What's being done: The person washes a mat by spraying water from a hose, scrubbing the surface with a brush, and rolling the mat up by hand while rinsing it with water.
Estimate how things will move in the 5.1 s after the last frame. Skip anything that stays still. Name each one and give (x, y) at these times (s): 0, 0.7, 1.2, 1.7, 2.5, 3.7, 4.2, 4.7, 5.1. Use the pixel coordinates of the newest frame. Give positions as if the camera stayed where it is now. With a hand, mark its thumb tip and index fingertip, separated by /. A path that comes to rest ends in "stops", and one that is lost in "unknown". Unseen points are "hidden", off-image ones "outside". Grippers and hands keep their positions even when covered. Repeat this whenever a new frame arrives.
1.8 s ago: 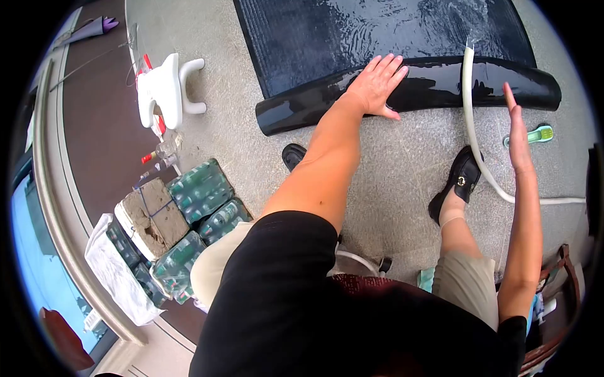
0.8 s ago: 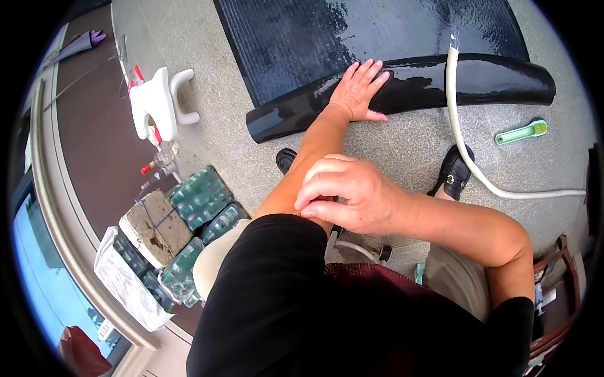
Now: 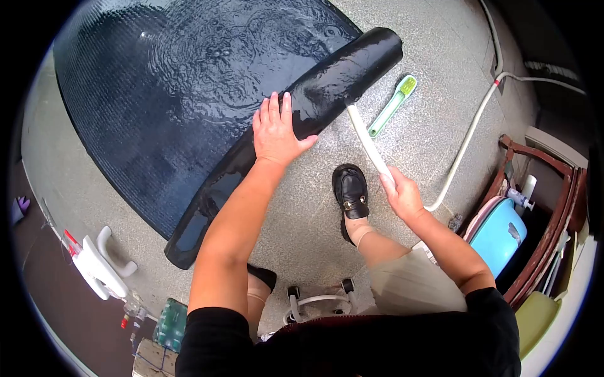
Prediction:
black rubber mat: (217, 108) (215, 97) (210, 108) (213, 112) (194, 157) (189, 156) (178, 148) (184, 126) (185, 116)
white water hose: (383, 172) (409, 153) (357, 162) (349, 154) (278, 167) (284, 235) (361, 202) (450, 154) (457, 155)
left hand: (310, 138)/(283, 96) (377, 81)/(388, 52) (220, 205)/(196, 190) (304, 110)/(283, 91) (193, 225)/(176, 207) (218, 238)/(187, 226) (228, 241)/(195, 223) (235, 224)/(207, 197) (228, 224)/(206, 193)
right hand: (380, 175)/(381, 168) (406, 159)/(406, 167) (354, 171)/(364, 175) (335, 167)/(347, 169) (276, 174)/(279, 155) (181, 223)/(198, 219) (214, 152)/(231, 149) (310, 70)/(325, 76) (331, 57)/(344, 67)

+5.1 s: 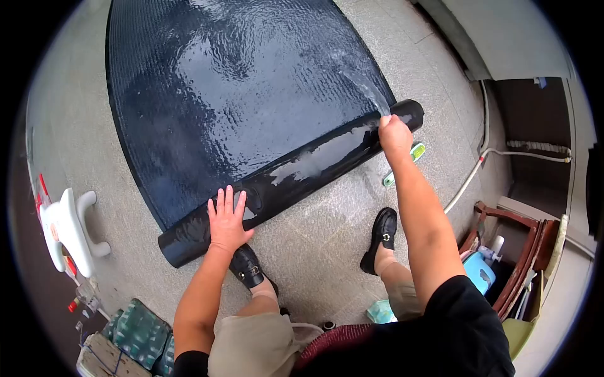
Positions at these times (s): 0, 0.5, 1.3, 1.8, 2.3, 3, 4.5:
black rubber mat: (250, 113) (245, 101) (225, 84) (212, 75) (218, 66) (210, 65) (221, 99)
white water hose: (453, 202) (444, 207) (317, 157) (351, 176) (367, 158) (283, 139) (283, 139)
left hand: (250, 230)/(244, 192) (218, 189)/(214, 165) (212, 184)/(211, 150) (190, 153)/(193, 117) (128, 177)/(110, 188) (121, 158)/(126, 164) (142, 215)/(135, 227)
right hand: (388, 116)/(390, 125) (351, 126)/(355, 133) (210, 131)/(220, 135) (210, 120)/(223, 125) (213, 85)/(226, 90) (264, 79)/(249, 48) (274, 136)/(266, 118)

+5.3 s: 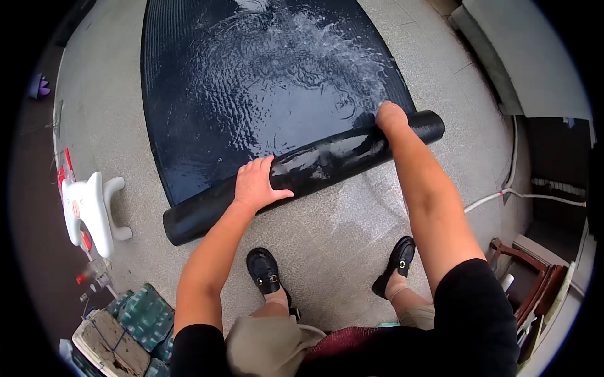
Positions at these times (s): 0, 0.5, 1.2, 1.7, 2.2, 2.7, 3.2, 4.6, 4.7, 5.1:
black rubber mat: (278, 104) (278, 107) (285, 119) (288, 112) (272, 125) (253, 128) (226, 157) (259, 159) (259, 158) (252, 124)
white water hose: (408, 207) (426, 207) (376, 214) (376, 214) (376, 214) (420, 231) (457, 240) (438, 225) (434, 221) (426, 202)
left hand: (290, 195)/(271, 157) (282, 187)/(270, 159) (285, 213)/(278, 164) (276, 212)/(281, 181) (266, 217)/(267, 182) (261, 205)/(249, 178) (199, 233)/(176, 226) (146, 241)/(137, 234) (160, 218)/(151, 207) (192, 153)/(168, 157)
right hand: (377, 112)/(379, 112) (390, 129)/(393, 129) (410, 154)/(395, 117) (415, 166)/(416, 150) (399, 163)/(402, 141) (308, 164)/(316, 163) (330, 201)/(345, 203) (273, 196)/(288, 196) (278, 183)/(291, 188) (290, 159)/(301, 173)

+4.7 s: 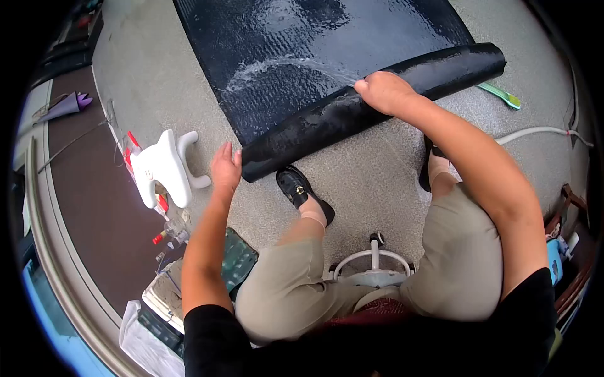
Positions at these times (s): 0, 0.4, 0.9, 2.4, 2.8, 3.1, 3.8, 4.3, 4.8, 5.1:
black rubber mat: (335, 66) (323, 52) (323, 53) (333, 60) stops
white water hose: (512, 137) (502, 114) (426, 134) (418, 121) (391, 140) (384, 142) (391, 141) (389, 138) (391, 141) (403, 131)
green scrub brush: (500, 95) (500, 95) (500, 95) (345, 39) (273, 90) (267, 112) (256, 38) (295, 14) (328, 7) (325, 23)
left hand: (239, 151)/(228, 144) (263, 89)/(239, 99) (260, 90)/(238, 92) (342, 110)/(343, 108) (304, 141)/(307, 132) (303, 140)/(307, 130) (303, 138)/(307, 129) (303, 126)/(305, 120) (304, 123)/(310, 114) (321, 98)/(328, 90)
right hand: (358, 87)/(371, 95) (366, 66)/(379, 80) (414, 54)/(417, 66) (352, 49)/(346, 32) (282, 86)/(269, 82) (273, 107)/(260, 103) (263, 48)/(259, 40) (300, 28)/(297, 17) (330, 26)/(328, 13) (333, 31)/(326, 19)

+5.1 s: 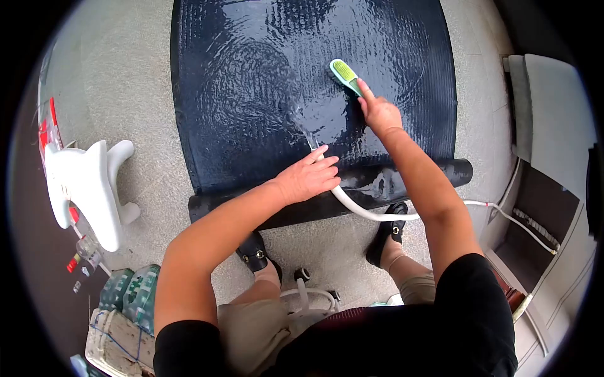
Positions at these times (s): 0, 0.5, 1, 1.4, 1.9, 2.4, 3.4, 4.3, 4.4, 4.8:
white water hose: (368, 214) (374, 203) (387, 189) (390, 188) (390, 188) (391, 188) (400, 189) stops
green scrub brush: (349, 79) (358, 66) (390, 76) (401, 104) (421, 107) (438, 107) (451, 122) (441, 90) (428, 116) (421, 65)
left hand: (325, 183)/(336, 177) (337, 156)/(346, 152) (357, 129)/(368, 125) (369, 123)/(377, 120) (375, 127)/(381, 120) (372, 129)/(384, 121) (393, 123)/(405, 121) (394, 122)/(403, 120) (394, 122)/(402, 119) (386, 119)/(393, 117)
right hand: (359, 101)/(359, 82) (366, 88)/(367, 72) (393, 97)/(398, 81) (407, 121)/(411, 103) (425, 112)/(431, 99) (437, 120)/(444, 109) (449, 127)/(457, 120) (436, 106)/(445, 98) (428, 129)/(436, 115) (418, 83)/(426, 73)

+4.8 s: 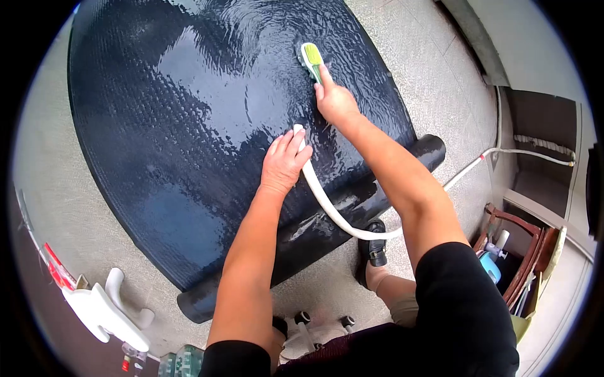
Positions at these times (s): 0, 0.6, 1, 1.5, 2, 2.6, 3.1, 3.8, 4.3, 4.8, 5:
white water hose: (344, 226) (319, 229) (308, 219) (303, 218) (302, 218) (310, 220) (311, 219) (313, 219) (308, 216) (299, 224) (279, 242)
green scrub brush: (313, 63) (264, 117) (211, 74) (217, 57) (259, 32) (303, 33) (330, 18) (305, 63) (178, 117) (182, 96) (184, 180)
left hand: (299, 156)/(304, 150) (258, 187)/(262, 180) (242, 180)/(242, 174) (235, 177)/(233, 169) (235, 176)/(233, 168) (259, 180)/(237, 159) (263, 180)/(240, 157) (246, 175)/(235, 166) (243, 174)/(232, 164) (224, 205)/(220, 203) (202, 224)/(199, 222)
right hand: (320, 88)/(326, 68) (283, 143)/(277, 116) (222, 100)/(221, 78) (223, 82)/(226, 60) (266, 55)/(271, 38) (313, 58)/(317, 42) (337, 35)/(342, 25) (308, 86)/(314, 63) (197, 134)/(189, 117) (195, 116)/(193, 94) (205, 191)/(191, 170)

